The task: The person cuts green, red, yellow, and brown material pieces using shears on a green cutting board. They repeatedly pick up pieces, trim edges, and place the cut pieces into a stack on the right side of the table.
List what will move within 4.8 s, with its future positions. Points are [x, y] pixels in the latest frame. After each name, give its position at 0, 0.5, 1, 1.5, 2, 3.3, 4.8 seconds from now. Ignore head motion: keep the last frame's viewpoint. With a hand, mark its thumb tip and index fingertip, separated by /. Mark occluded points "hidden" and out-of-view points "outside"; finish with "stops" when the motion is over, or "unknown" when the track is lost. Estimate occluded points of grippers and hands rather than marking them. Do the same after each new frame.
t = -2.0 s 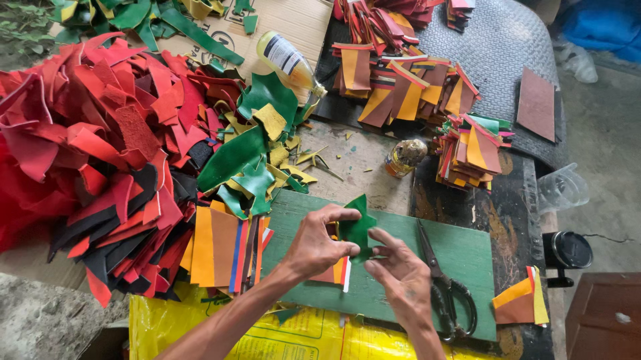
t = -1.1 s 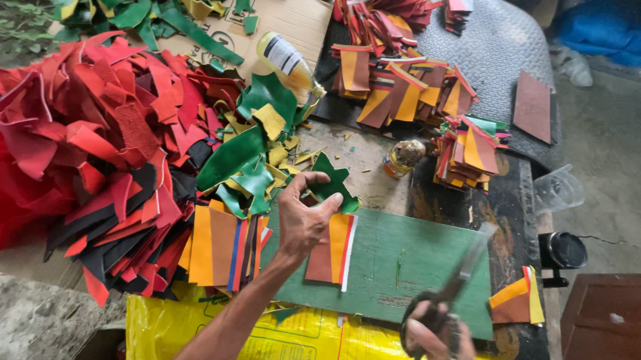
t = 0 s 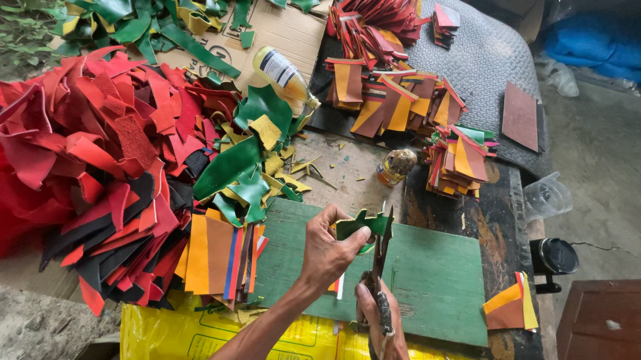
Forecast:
green leather piece: [363, 229] [350, 206] [365, 246] [374, 243] [358, 199] [361, 230] [373, 247]
black metal shears: [378, 275] [399, 295] [410, 258] [421, 235] [368, 305] [362, 294] [375, 293]
left hand: [367, 229]/[355, 229] [357, 218]/[351, 196] [353, 253]/[355, 230] [350, 264]/[366, 248] [353, 215]/[356, 190] [358, 247]/[358, 209] [369, 262]/[377, 215]
right hand: [361, 287]/[358, 292] [374, 308]/[368, 309] [386, 270]/[384, 270] [390, 256]/[393, 254] [357, 330]/[357, 318] [343, 307]/[348, 315] [358, 308]/[356, 313]

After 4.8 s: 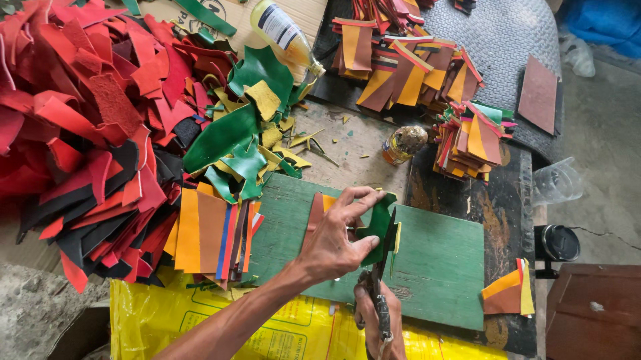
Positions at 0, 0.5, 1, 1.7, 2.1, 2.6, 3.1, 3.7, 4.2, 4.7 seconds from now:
green leather piece: [379, 228] [378, 231] [373, 238] [379, 255] [378, 256] [378, 256] [385, 261] [324, 185] [322, 182] [328, 191]
black metal shears: [378, 274] [377, 278] [372, 284] [380, 290] [380, 292] [380, 293] [387, 287] [408, 250] [399, 251] [390, 213]
left hand: [374, 243]/[385, 194] [376, 246]/[386, 195] [374, 227]/[380, 202] [380, 245]/[388, 217] [379, 247]/[388, 219] [380, 247]/[387, 219] [386, 251]/[395, 222] [326, 183]/[335, 173] [327, 179]/[334, 169] [336, 185]/[340, 175]
right hand: [358, 288]/[356, 291] [362, 292]/[360, 305] [357, 296]/[355, 304] [362, 294]/[362, 308] [363, 297]/[363, 310] [363, 296]/[364, 312] [367, 292]/[365, 303] [393, 270]/[417, 274] [394, 282]/[417, 270] [326, 238]/[334, 214]

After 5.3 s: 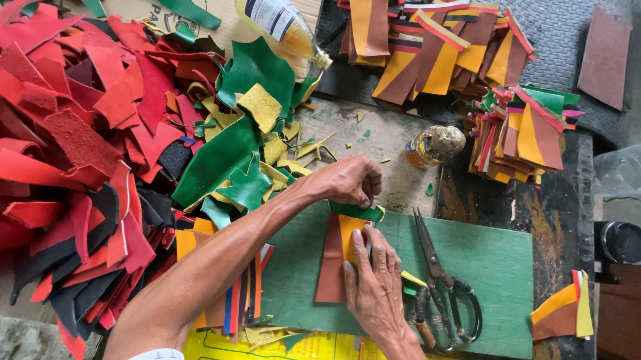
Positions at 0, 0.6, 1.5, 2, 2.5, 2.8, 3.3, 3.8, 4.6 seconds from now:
left hand: [364, 205]/[373, 195] [360, 201]/[369, 192] [345, 283]/[347, 235] [353, 280]/[361, 233] [342, 268]/[362, 243] [329, 308]/[363, 242] [328, 311]/[359, 244] [325, 307]/[363, 252] [354, 282]/[353, 261]
right hand: [349, 265]/[361, 232] [346, 265]/[355, 232] [381, 227]/[365, 208] [385, 223]/[373, 203] [387, 231]/[369, 220] [385, 237]/[368, 220] [383, 240]/[370, 219] [385, 240]/[384, 195] [389, 236]/[390, 211]

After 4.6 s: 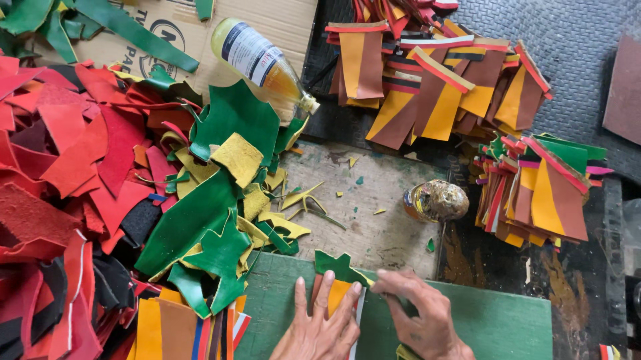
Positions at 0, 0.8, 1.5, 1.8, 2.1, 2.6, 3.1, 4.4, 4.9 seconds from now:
green leather piece: [340, 269] [351, 266] [348, 261] [349, 260] [351, 259] [362, 263] [363, 298] [358, 333] [365, 336]
left hand: [348, 339]/[348, 315] outside/[354, 305] outside/[359, 311] outside/[357, 308] outside/[359, 309] [369, 315]/[364, 275] [364, 344]/[364, 296] outside/[357, 339] outside/[363, 336]
right hand: [385, 295]/[384, 273] [380, 293]/[375, 266] [380, 288]/[361, 269] [378, 286]/[360, 252] [380, 271]/[376, 242] [382, 307]/[397, 276] outside/[437, 340] outside outside

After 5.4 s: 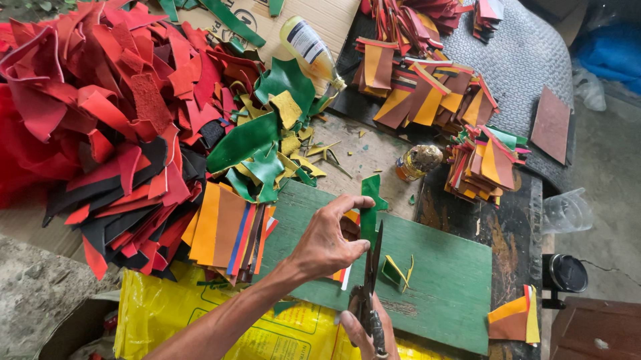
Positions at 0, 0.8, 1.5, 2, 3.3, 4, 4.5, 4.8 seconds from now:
green leather piece: [371, 208] [371, 214] [374, 219] [376, 225] [374, 229] [375, 233] stops
left hand: [366, 243]/[371, 201] [367, 235]/[372, 208] [369, 236]/[374, 212] [375, 245]/[379, 209] [371, 244]/[376, 211] stops
right hand: [348, 312]/[351, 308] [358, 316]/[355, 313] [357, 318]/[357, 314] [362, 315]/[359, 308] [355, 314]/[356, 303] [360, 316]/[356, 311] [352, 310]/[354, 304] [353, 308]/[356, 306]

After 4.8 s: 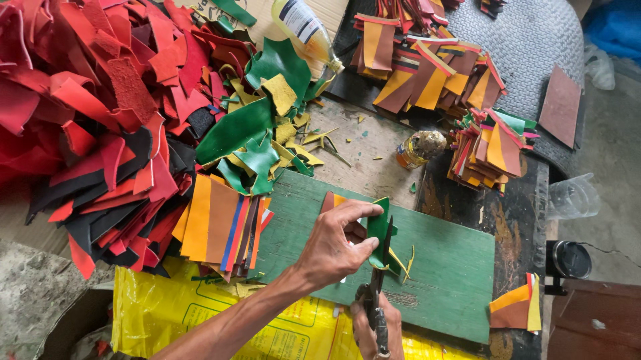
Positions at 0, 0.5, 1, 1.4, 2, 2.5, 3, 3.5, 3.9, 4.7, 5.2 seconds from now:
green leather piece: [379, 233] [379, 234] [386, 242] [387, 245] [389, 246] [389, 248] [394, 259] [394, 262] [389, 257] [345, 197] [346, 202]
black metal shears: [376, 284] [375, 286] [381, 284] [382, 287] [382, 290] [383, 292] [386, 298] [388, 299] [390, 294] [429, 257] [429, 251]
left hand: [375, 242]/[380, 210] [375, 243]/[380, 213] [381, 250]/[387, 218] [384, 254]/[391, 217] [386, 255]/[392, 219] [386, 255]/[394, 221] [392, 266]/[401, 231] [392, 268]/[399, 234] [386, 263]/[393, 229] [345, 193]/[352, 187] [347, 197]/[354, 192]
right hand: [356, 302]/[359, 299] [362, 303]/[360, 299] [363, 301]/[361, 297] [366, 307]/[364, 303] [369, 308]/[365, 306] [368, 309]/[365, 306] [371, 301]/[370, 311] [375, 301]/[372, 309] [363, 304]/[366, 311] [413, 274]/[421, 266] [344, 243]/[353, 211]

